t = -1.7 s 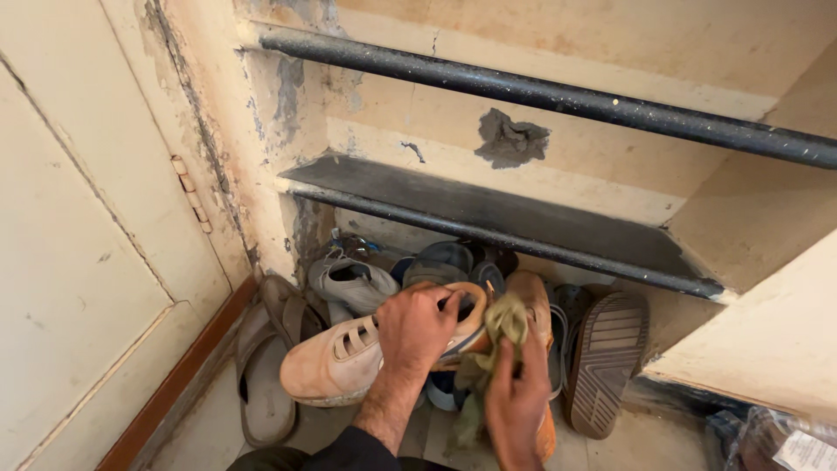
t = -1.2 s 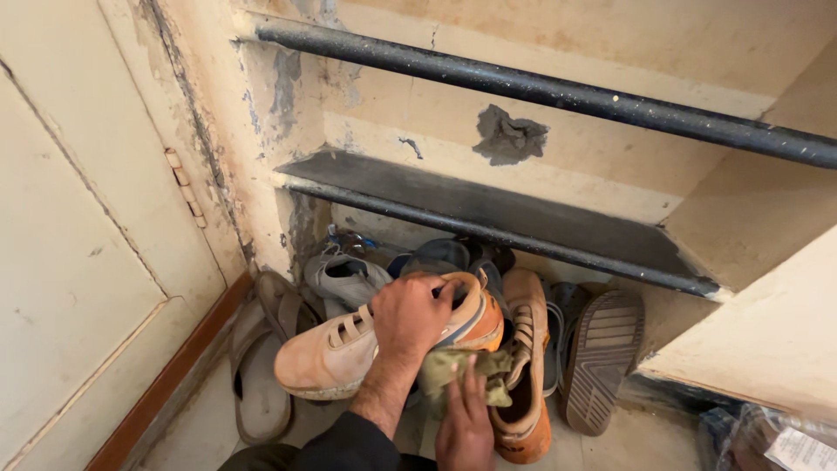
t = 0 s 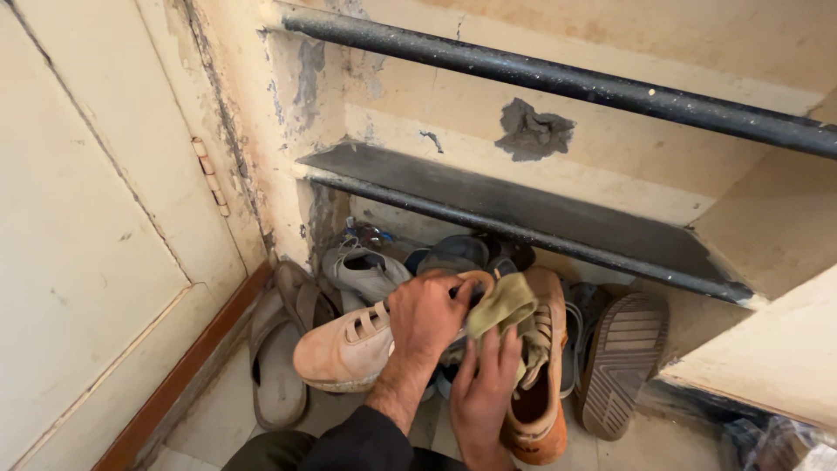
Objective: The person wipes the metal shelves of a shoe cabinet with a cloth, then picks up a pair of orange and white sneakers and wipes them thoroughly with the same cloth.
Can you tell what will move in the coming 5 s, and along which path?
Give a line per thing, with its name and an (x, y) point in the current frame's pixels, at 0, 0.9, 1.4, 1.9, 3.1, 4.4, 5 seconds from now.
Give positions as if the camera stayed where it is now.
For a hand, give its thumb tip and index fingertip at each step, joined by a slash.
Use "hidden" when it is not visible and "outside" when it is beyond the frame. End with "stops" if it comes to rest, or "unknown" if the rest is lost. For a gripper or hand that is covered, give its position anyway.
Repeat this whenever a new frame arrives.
olive green cloth: (505, 318) (502, 325) (507, 336) (465, 289) (499, 277) (509, 354) (491, 369)
right hand: (471, 348)/(489, 325) (466, 360)/(474, 340) (544, 351)/(552, 320) (474, 264)/(460, 276) (504, 301)/(508, 276) (478, 386)/(491, 364) (485, 410)/(484, 375)

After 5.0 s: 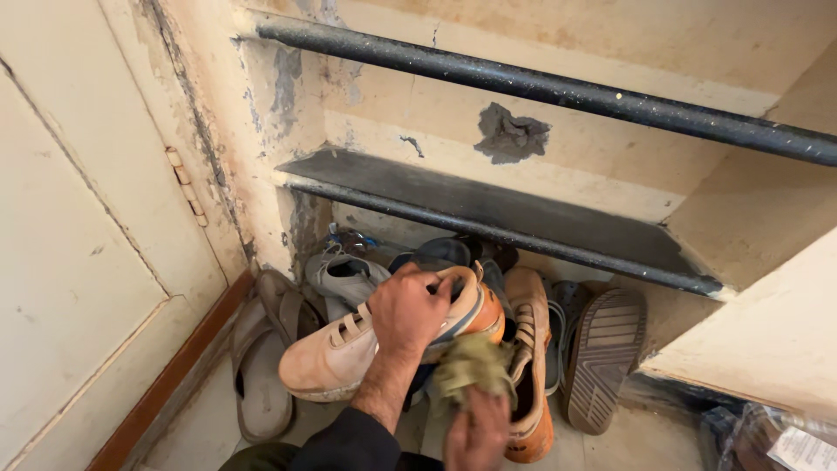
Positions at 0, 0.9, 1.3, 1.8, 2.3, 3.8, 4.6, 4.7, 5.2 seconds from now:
orange and beige sneaker: (379, 340) (374, 342) (377, 345) (373, 340) (377, 340) (453, 296) (569, 176) (617, 127) (632, 3)
olive green cloth: (475, 366) (506, 281) (467, 269) (504, 297) (479, 359) (646, 392) stops
left hand: (452, 281)/(440, 282) (453, 282)/(443, 283) (460, 284)/(444, 288) (455, 281)/(441, 285) (456, 279)/(441, 283) (555, 372)/(548, 362) (541, 310)/(475, 177) (576, 331)/(538, 205) (499, 315)/(493, 241)
right hand: (471, 408)/(469, 373) (509, 294)/(521, 270) (480, 269)/(470, 282) (498, 322)/(500, 309) (465, 391)/(468, 369) (495, 384)/(578, 367) (559, 289)/(778, 296) (613, 220)/outside (644, 20)/outside

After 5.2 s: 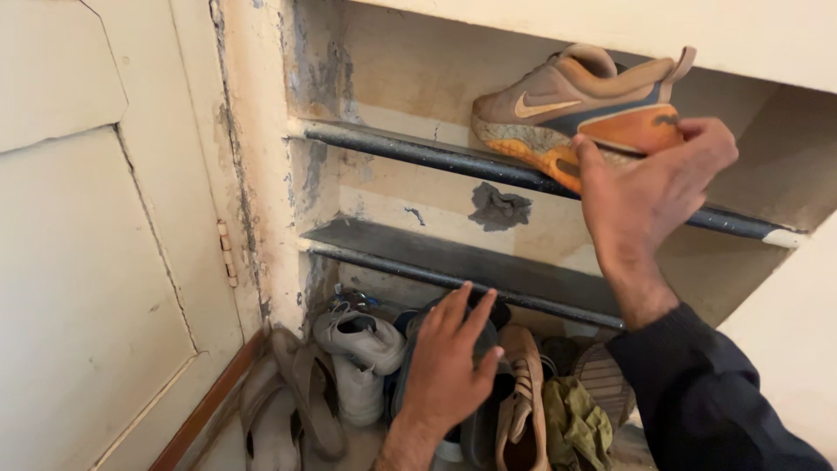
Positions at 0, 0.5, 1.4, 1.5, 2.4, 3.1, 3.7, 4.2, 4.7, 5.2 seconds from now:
orange and beige sneaker: (582, 118) (575, 126) (567, 143) stops
orange and beige sneaker: (521, 403) (521, 403) (543, 393) (552, 389) (538, 395) (526, 396) (506, 384) (467, 364) (473, 372) (465, 373)
olive green cloth: (575, 421) (575, 421) (575, 421) (575, 421) (575, 421) (575, 421) (575, 421) (563, 423) (572, 376) (508, 346)
left hand: (496, 352)/(489, 292) (466, 352)/(462, 314) (547, 435)/(559, 430) (564, 440)/(559, 444) (519, 407)/(539, 410) (532, 405)/(536, 403) (513, 399)/(508, 379) (453, 341)/(458, 341) (472, 353)/(452, 346) (464, 347)/(452, 351)
right hand: (586, 139)/(681, 124) (591, 187)/(661, 158) (562, 423)/(564, 422) (571, 420)/(575, 421) (549, 434)/(554, 426) (547, 446)/(545, 434) (499, 453)/(509, 436) (564, 455)/(585, 421) (574, 387)/(587, 368) (499, 383)/(506, 347)

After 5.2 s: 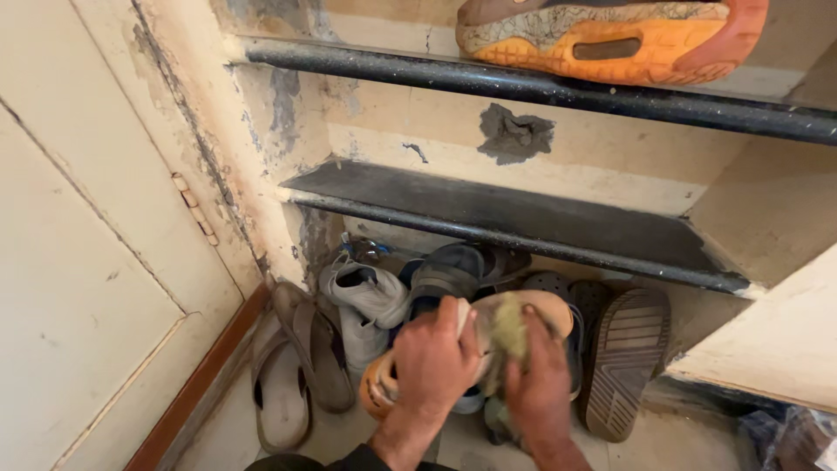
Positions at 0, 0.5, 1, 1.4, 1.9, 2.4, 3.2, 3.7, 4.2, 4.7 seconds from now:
orange and beige sneaker: (471, 345) (471, 346) (465, 335) (456, 341) (465, 341) (460, 341) (465, 337) (464, 343) (460, 350) (456, 361)
olive green cloth: (506, 343) (505, 345) (462, 352) (447, 317) (451, 347) (441, 340) (447, 341) (512, 327) (514, 353) (528, 377)
left hand: (472, 311)/(458, 316) (474, 306)/(456, 307) (455, 285)/(435, 285) (451, 290)/(436, 286) (458, 292)/(442, 293) (452, 289)/(435, 289) (449, 284)/(434, 286) (461, 290)/(445, 293) (471, 306)/(457, 315) (490, 346)/(479, 345)
right hand: (516, 349)/(526, 307) (497, 372)/(508, 322) (475, 383)/(480, 333) (490, 317)/(501, 283) (494, 390)/(479, 350) (462, 365)/(463, 315) (492, 384)/(465, 350) (536, 353)/(520, 314) (548, 326)/(545, 288) (556, 344)/(550, 302)

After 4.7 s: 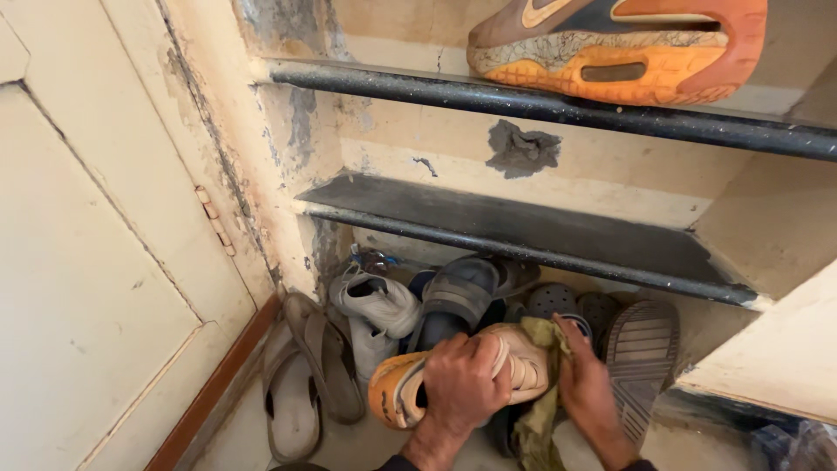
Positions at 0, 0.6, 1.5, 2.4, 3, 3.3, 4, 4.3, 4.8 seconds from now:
orange and beige sneaker: (468, 373) (470, 388) (451, 383) (479, 362) (480, 362) (479, 353) (481, 360) stops
olive green cloth: (543, 386) (539, 359) (497, 384) (550, 372) (543, 350) (519, 377) (518, 359) (526, 352) (521, 359)
left hand: (502, 357)/(491, 357) (520, 417)/(504, 410) (484, 410)/(467, 386) (491, 391)/(493, 384) (490, 393)/(490, 383) (486, 397)/(490, 382) (493, 397)/(495, 389) (495, 394)/(498, 395) (493, 398)/(495, 389)
right hand: (566, 356)/(559, 314) (547, 390)/(538, 344) (511, 407)/(496, 366) (578, 363)/(563, 328) (553, 369)/(542, 332) (497, 409)/(479, 378) (530, 383)/(520, 355) (533, 381)/(529, 348) (531, 380)/(529, 351)

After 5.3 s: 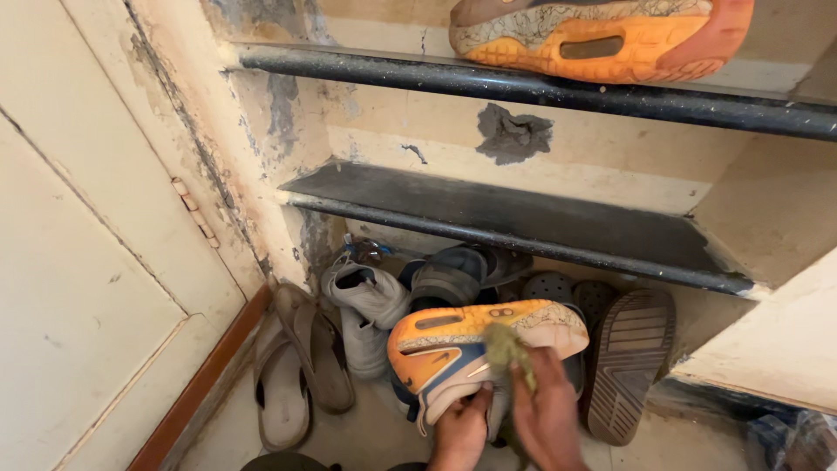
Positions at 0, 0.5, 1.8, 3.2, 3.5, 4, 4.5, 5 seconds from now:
orange and beige sneaker: (477, 353) (481, 352) (487, 343) (483, 348) (481, 351) (462, 339) (457, 345) (454, 345)
olive green cloth: (507, 356) (512, 359) (454, 371) (535, 340) (577, 343) (523, 323) (515, 323) (501, 321)
left hand: (487, 388)/(490, 383) (491, 389)/(495, 392) (480, 391)/(478, 378) (495, 376)/(502, 379) (500, 374)/(508, 387) (495, 351)/(474, 320) (486, 358)/(462, 328) (482, 354)/(463, 330)
right hand: (519, 364)/(516, 343) (523, 363)/(522, 343) (468, 407)/(457, 360) (542, 381)/(533, 335) (582, 365)/(585, 327) (539, 363)/(526, 323) (527, 354)/(515, 318) (519, 352)/(503, 311)

